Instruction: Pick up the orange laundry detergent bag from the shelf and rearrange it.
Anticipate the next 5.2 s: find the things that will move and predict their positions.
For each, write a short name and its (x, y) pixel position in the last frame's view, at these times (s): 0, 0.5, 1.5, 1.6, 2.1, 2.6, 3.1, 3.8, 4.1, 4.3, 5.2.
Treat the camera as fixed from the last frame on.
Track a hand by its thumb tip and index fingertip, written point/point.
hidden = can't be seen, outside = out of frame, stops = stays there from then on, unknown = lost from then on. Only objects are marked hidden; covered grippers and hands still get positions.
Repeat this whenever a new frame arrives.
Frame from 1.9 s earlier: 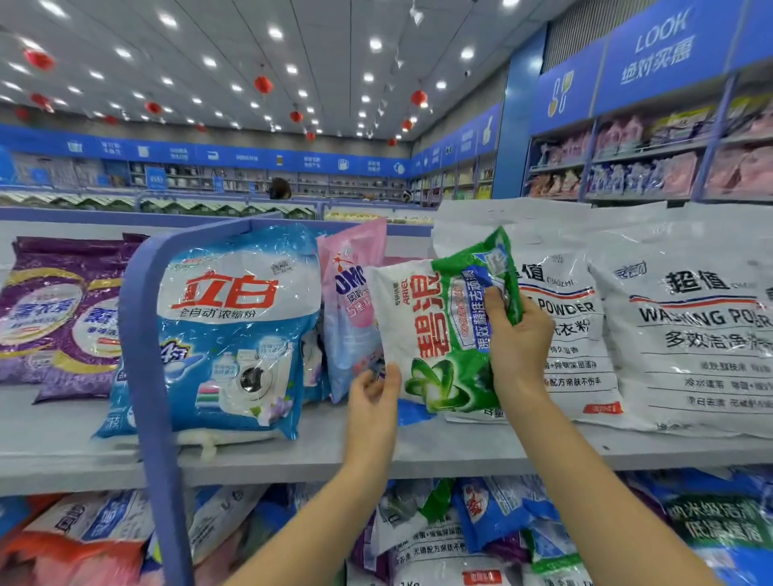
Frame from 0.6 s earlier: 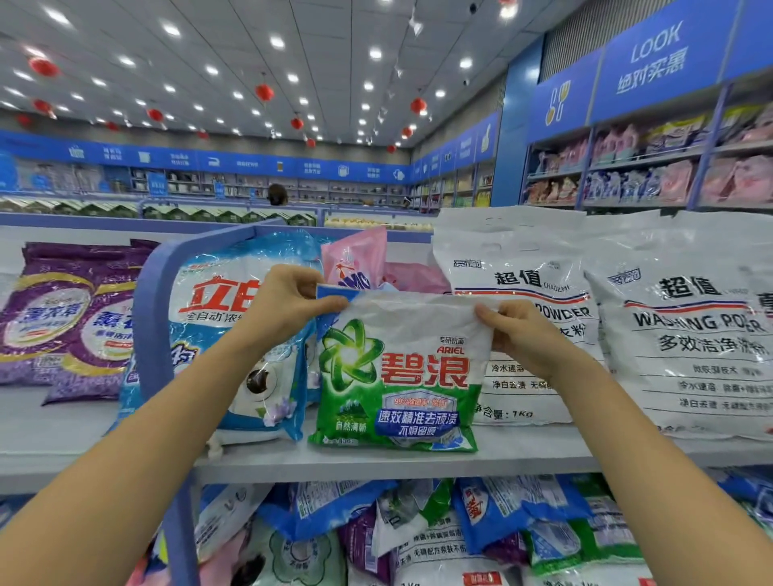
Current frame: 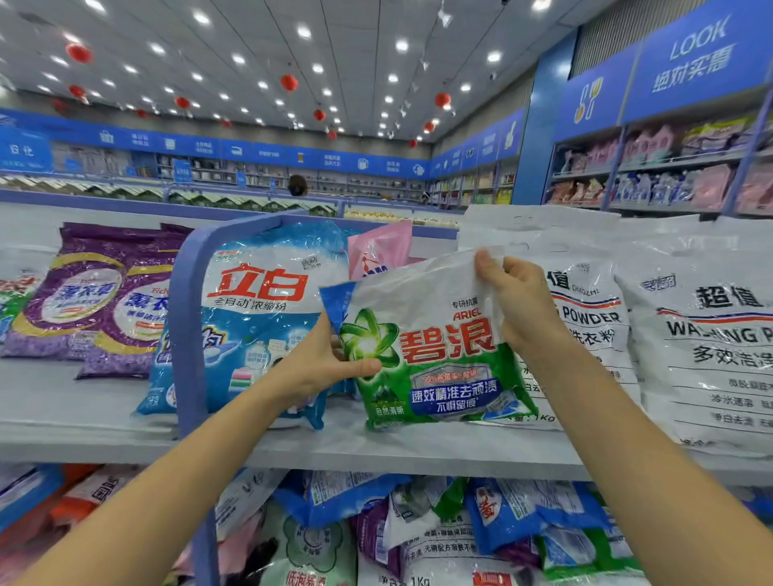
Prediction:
green and white Ariel detergent bag: (429, 344) (409, 312) outside outside outside outside outside outside stops
left hand: (383, 361)/(363, 313) (353, 373)/(348, 357) outside outside outside outside outside outside outside outside outside
right hand: (475, 250)/(463, 266) (486, 194)/(473, 212) outside outside outside outside outside/(21, 287) outside outside outside unknown

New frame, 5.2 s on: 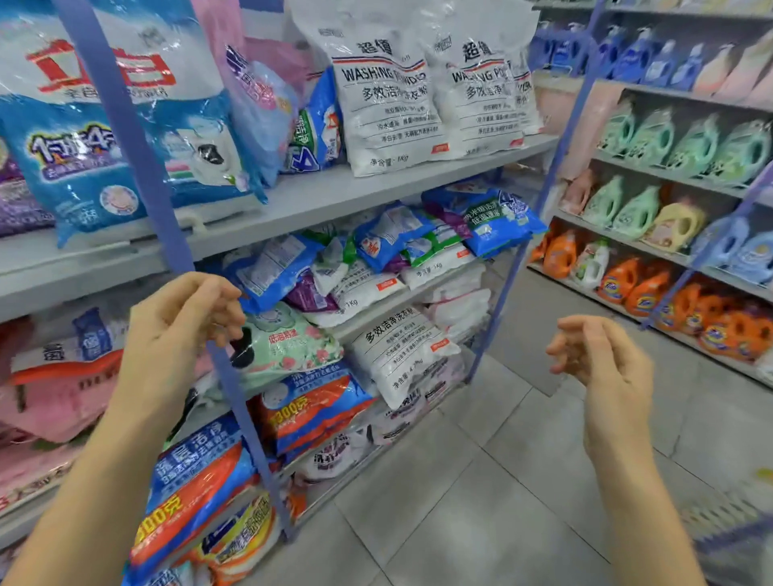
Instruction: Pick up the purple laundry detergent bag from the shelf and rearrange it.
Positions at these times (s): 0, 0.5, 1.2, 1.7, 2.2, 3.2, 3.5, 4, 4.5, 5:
blue Diao detergent bag: (314, 131) (314, 131) (308, 135) (304, 134) (374, 132) (342, 112) (350, 93) (349, 66) (352, 40) (325, 56)
pink and blue OMO detergent bag: (254, 97) (254, 97) (268, 74) (253, 75) (274, 91) (313, 28) stops
left hand: (219, 280)/(244, 295) (280, 191)/(293, 203) (302, 155)/(271, 105) (272, 135)/(251, 99) (278, 160)/(269, 122) (317, 112)/(326, 106) (348, 77)/(331, 83) (287, 100)/(289, 101) (298, 131)/(308, 139) (341, 127)/(315, 135)
right hand: (585, 321)/(558, 325) (503, 185)/(487, 192) (302, 162)/(297, 114) (326, 153)/(321, 136) (366, 107)/(371, 92) (373, 119)/(364, 63) (371, 55)/(353, 90) outside/(391, 8) outside outside

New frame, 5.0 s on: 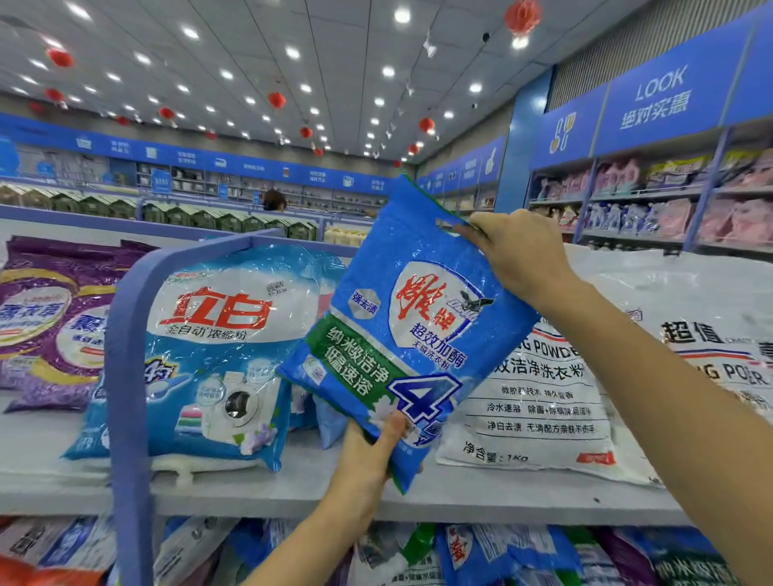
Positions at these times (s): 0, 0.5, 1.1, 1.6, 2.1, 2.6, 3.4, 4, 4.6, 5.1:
blue Diao detergent bag: (411, 329) (429, 318) (398, 369) (194, 415) outside outside outside outside outside outside
left hand: (400, 409)/(389, 396) (312, 391)/(336, 382) (315, 454)/(311, 401) outside/(15, 565) unknown
right hand: (458, 218)/(478, 229) (441, 200)/(478, 230) (398, 223)/(443, 255) (80, 207)/(151, 216) outside outside outside outside outside outside

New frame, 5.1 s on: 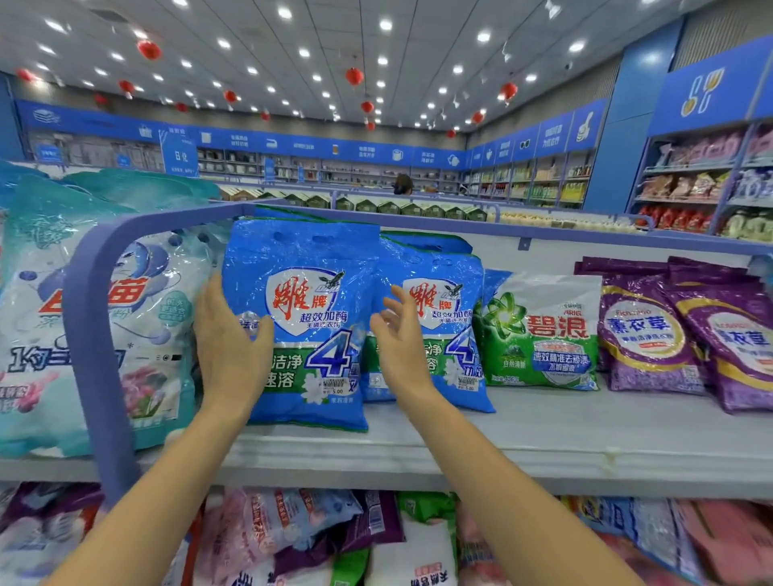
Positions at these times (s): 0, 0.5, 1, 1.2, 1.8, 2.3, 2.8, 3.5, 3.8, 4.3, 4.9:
left hand: (262, 313)/(219, 273) (529, 412)/(535, 409) outside outside outside outside outside outside outside outside outside
right hand: (374, 310)/(385, 283) outside unknown

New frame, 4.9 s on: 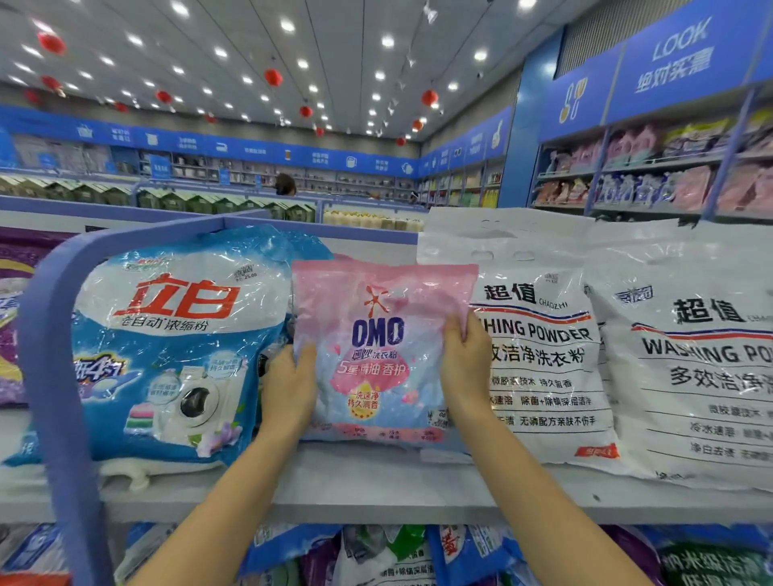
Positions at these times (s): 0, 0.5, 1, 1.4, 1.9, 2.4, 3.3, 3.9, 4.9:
pink and blue OMO detergent bag: (378, 353) (373, 342) (387, 343) (370, 340) (370, 345) (371, 335) (375, 333) (367, 336) (367, 336)
left hand: (307, 338)/(316, 357) (289, 320)/(308, 330) (361, 386)/(317, 336) (393, 394)/(352, 335) (414, 419)/(401, 354) (407, 390)/(371, 318) (346, 335)/(331, 297) (328, 382)/(321, 338) outside/(387, 544)
right hand: (451, 313)/(439, 320) (439, 305)/(442, 290) (460, 310)/(447, 306) (439, 307)/(435, 297) (432, 302)/(424, 289) (408, 324)/(412, 297) (395, 351)/(417, 312) (472, 404)/(471, 368) outside/(498, 539)

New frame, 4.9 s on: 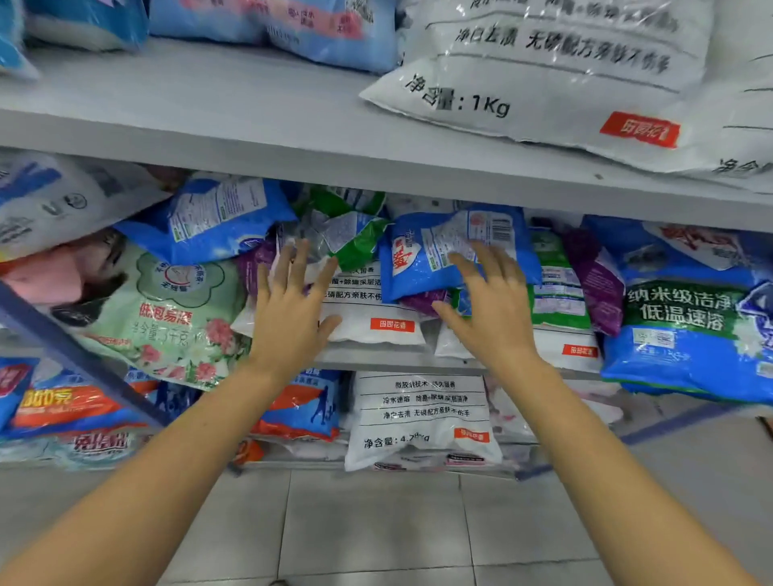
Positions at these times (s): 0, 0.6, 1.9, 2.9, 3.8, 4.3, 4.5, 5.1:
blue Diao detergent bag: (457, 248) (458, 243) hidden hidden hidden outside outside outside
right hand: (437, 303)/(454, 258) (417, 266)/(434, 237) unknown

